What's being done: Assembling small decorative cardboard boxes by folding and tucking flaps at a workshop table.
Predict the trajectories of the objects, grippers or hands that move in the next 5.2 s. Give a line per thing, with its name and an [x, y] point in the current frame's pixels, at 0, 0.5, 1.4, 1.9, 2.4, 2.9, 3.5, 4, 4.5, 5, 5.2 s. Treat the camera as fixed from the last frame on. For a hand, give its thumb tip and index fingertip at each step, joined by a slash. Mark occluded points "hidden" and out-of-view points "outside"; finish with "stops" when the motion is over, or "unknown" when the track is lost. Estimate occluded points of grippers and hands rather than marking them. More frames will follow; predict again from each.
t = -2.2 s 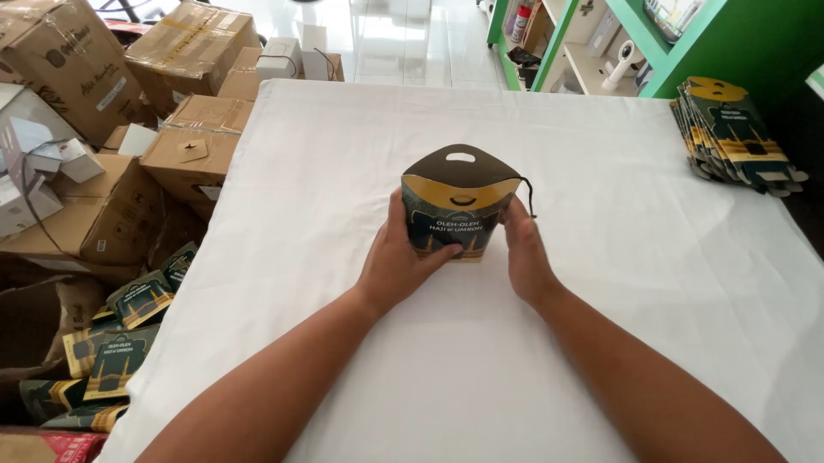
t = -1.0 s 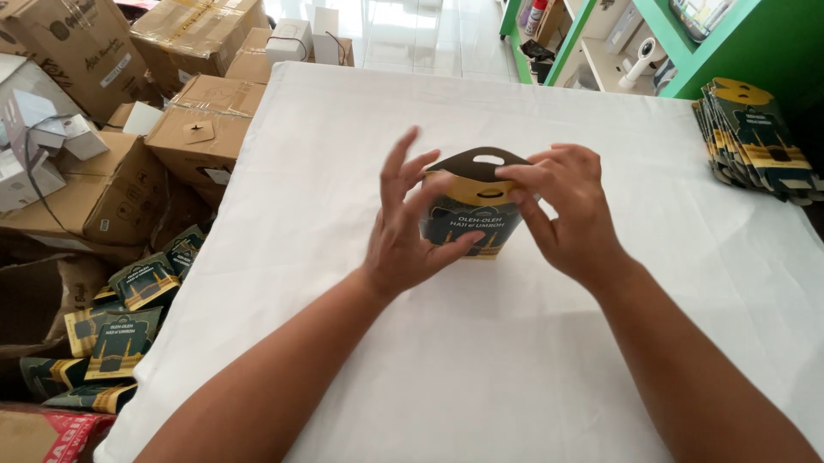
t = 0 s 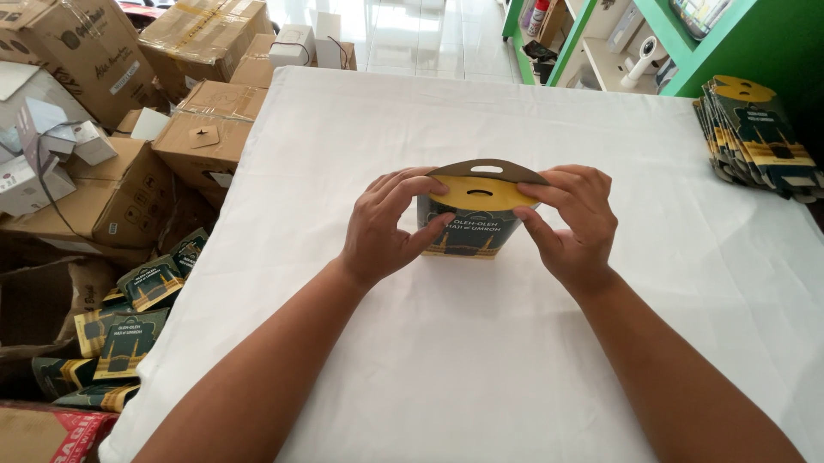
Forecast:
green and gold cardboard gift box: [476, 215] [479, 215] [460, 211] [467, 240] [475, 236] [484, 237] [485, 234] [479, 230] [481, 230] [472, 236] [470, 239]
left hand: [448, 215]/[443, 191] [468, 230]/[471, 203] [482, 279]/[459, 166] [468, 228]/[449, 185] [467, 226]/[451, 211] [490, 235]/[457, 196] [449, 201]/[473, 212] [428, 189]/[471, 203] [477, 233]/[457, 209] [468, 236]/[455, 199] [465, 226]/[442, 187]
right hand: [516, 206]/[522, 189] [486, 225]/[485, 193] [507, 293]/[483, 209] [493, 236]/[505, 205] [508, 221]/[503, 213] [497, 218]/[505, 215] [534, 210]/[489, 215] [532, 205]/[485, 207] [507, 193]/[509, 163] [494, 188]/[500, 201] [505, 194]/[492, 162]

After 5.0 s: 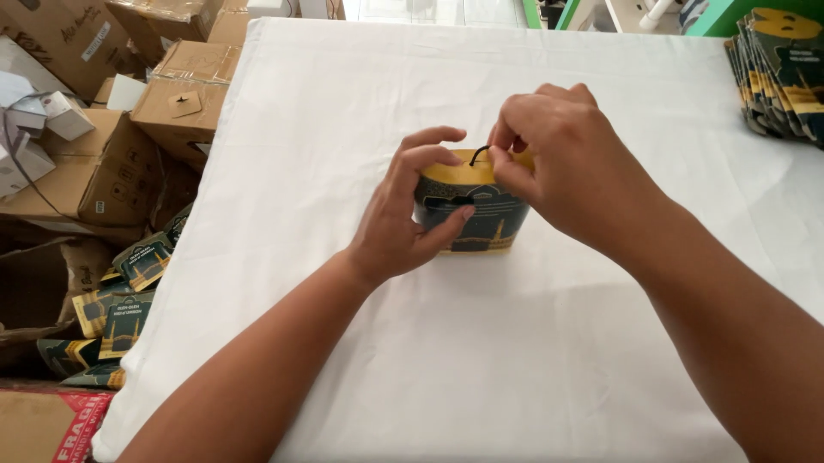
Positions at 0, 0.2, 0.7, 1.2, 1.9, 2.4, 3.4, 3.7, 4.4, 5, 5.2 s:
green and gold cardboard gift box: [474, 206] [471, 210] [478, 202] [477, 158] [424, 122] outside hidden hidden hidden hidden hidden
green and gold cardboard gift box: [796, 71] [796, 71] [796, 71] [796, 71] [796, 71] [796, 71] [796, 71] [796, 71] [807, 51] outside [512, 99]
left hand: [469, 206]/[453, 164] [465, 195]/[437, 150] [455, 185]/[431, 140] [474, 183]/[433, 123] [408, 142]/[395, 129] outside [454, 199]/[448, 156] [478, 220]/[469, 188] [475, 219]/[467, 190] [451, 172]/[449, 150] [392, 132]/[425, 131]
right hand: [498, 149]/[505, 164] [510, 155]/[495, 118] [517, 75]/[522, 46] [491, 182]/[510, 145] [473, 219]/[486, 174] [482, 207]/[477, 192] [508, 167]/[498, 154] [685, 93]/[701, 85] [809, 76]/[803, 94] outside [544, 117]/[542, 99]

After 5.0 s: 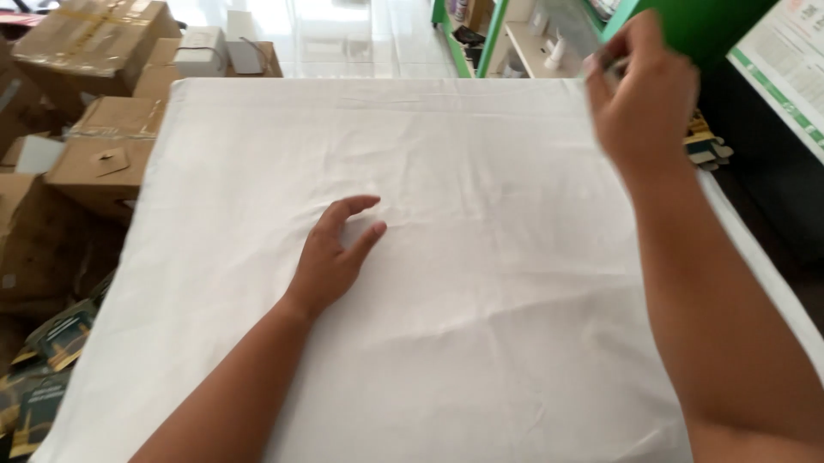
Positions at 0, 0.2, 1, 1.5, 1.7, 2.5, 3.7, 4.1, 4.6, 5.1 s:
green and gold cardboard gift box: [621, 72] [392, 185] [367, 252] [365, 205] [366, 211] [370, 235] [327, 262] [290, 273] [290, 272] [322, 260]
left hand: [378, 225]/[376, 203] [317, 194]/[351, 188] [295, 186]/[350, 204] [348, 215]/[349, 204] [355, 215]/[356, 196] [421, 274]/[354, 174] [377, 255]/[386, 226] [364, 248]/[371, 223] [323, 217]/[352, 201] [379, 232]/[395, 217]
right hand: [591, 56]/[616, 54] [451, 173]/[448, 157] [419, 214]/[421, 211] [423, 208]/[407, 196] [431, 214]/[416, 184] [386, 291]/[382, 200] [410, 280]/[407, 239] [410, 263]/[425, 213] [456, 240]/[455, 215] [427, 269]/[445, 236]

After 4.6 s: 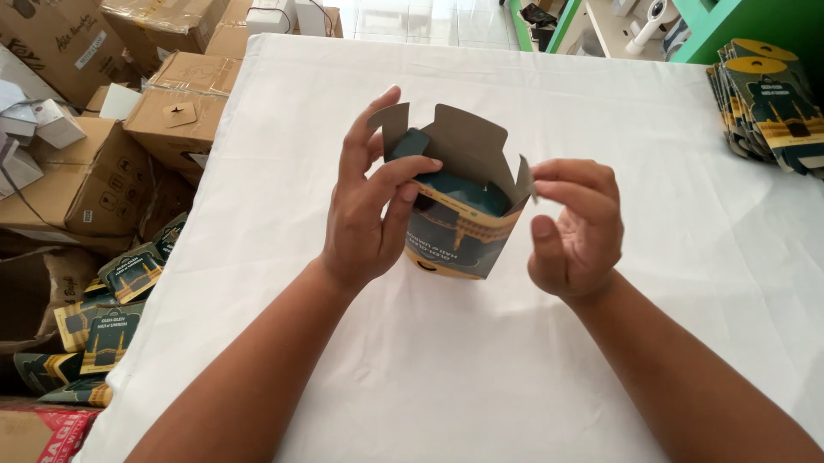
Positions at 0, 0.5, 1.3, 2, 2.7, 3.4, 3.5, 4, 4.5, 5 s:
green and gold cardboard gift box: [458, 206] [483, 198] [489, 189] [490, 191] [485, 215] [491, 213] [490, 212] [476, 206] [485, 191] [502, 190]
left hand: [406, 178]/[435, 165] [460, 201]/[481, 186] [476, 240]/[484, 229] [477, 260]/[485, 235] [480, 258]/[474, 217] [510, 279]/[514, 226] [508, 274]/[509, 220] [482, 242]/[487, 219] [490, 249]/[469, 178] [452, 206]/[470, 186]
right hand: [544, 218]/[545, 191] [507, 246]/[532, 213] [502, 246]/[497, 220] [483, 273]/[538, 217] [509, 220]/[501, 208] [525, 228]/[535, 225] [524, 229]/[560, 215] [512, 234]/[505, 223] [494, 266]/[489, 200] [486, 198]/[517, 177]

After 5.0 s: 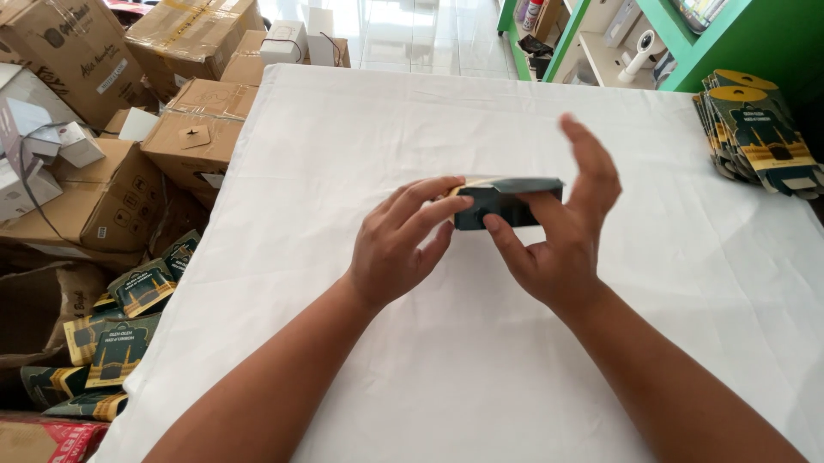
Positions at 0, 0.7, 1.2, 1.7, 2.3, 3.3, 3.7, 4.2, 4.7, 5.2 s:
green and gold cardboard gift box: [500, 206] [493, 207] [491, 207] [485, 204] [480, 192] [462, 201] [462, 206] [452, 204] [464, 203] [481, 212]
left hand: [454, 221]/[470, 202] [462, 228]/[470, 206] [460, 229]/[469, 209] [469, 234]/[478, 206] [448, 213]/[457, 182] [469, 223]/[465, 218] [482, 237]/[473, 214] [468, 219]/[455, 218] [439, 201]/[428, 168] [497, 273]/[463, 167]
right hand: [484, 212]/[513, 194] [490, 209]/[498, 217] [494, 209]/[502, 220] [478, 214]/[494, 223] [520, 218]/[520, 188] [488, 213]/[501, 207] [491, 215]/[487, 214] [481, 227]/[483, 213] [506, 209]/[523, 178] [549, 272]/[498, 198]

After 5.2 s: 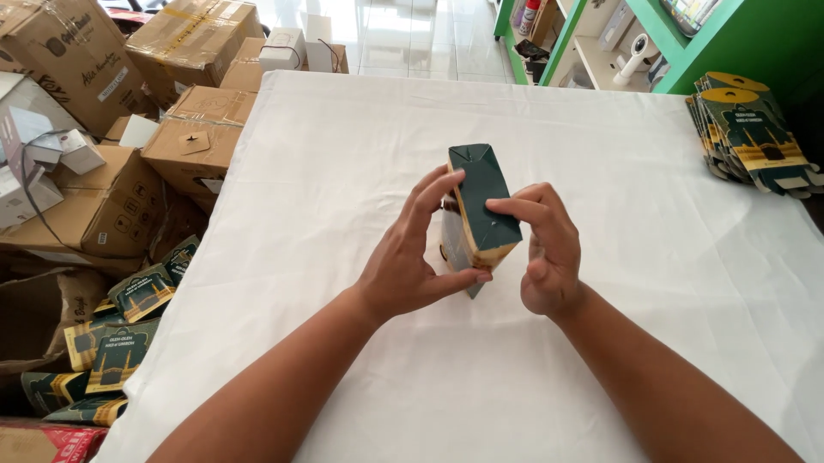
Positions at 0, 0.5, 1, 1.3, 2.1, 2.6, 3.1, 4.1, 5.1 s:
green and gold cardboard gift box: [478, 215] [478, 231] [467, 222] [464, 213] [465, 215] [464, 209] [463, 191] [460, 227] [508, 172]
left hand: [494, 275]/[459, 171] [469, 290]/[476, 231] [474, 286]/[467, 216] [480, 264]/[470, 204] [468, 258]/[464, 231] [479, 252]/[480, 234] [446, 208]/[421, 150] [447, 219]/[440, 198] [464, 226]/[410, 154]
right hand: [544, 273]/[494, 201] [495, 234]/[499, 169] [488, 222]/[492, 159] [486, 242]/[485, 152] [486, 208]/[500, 182] [495, 209]/[520, 178] [491, 215]/[547, 139] [495, 223]/[493, 196] [521, 189]/[546, 157]

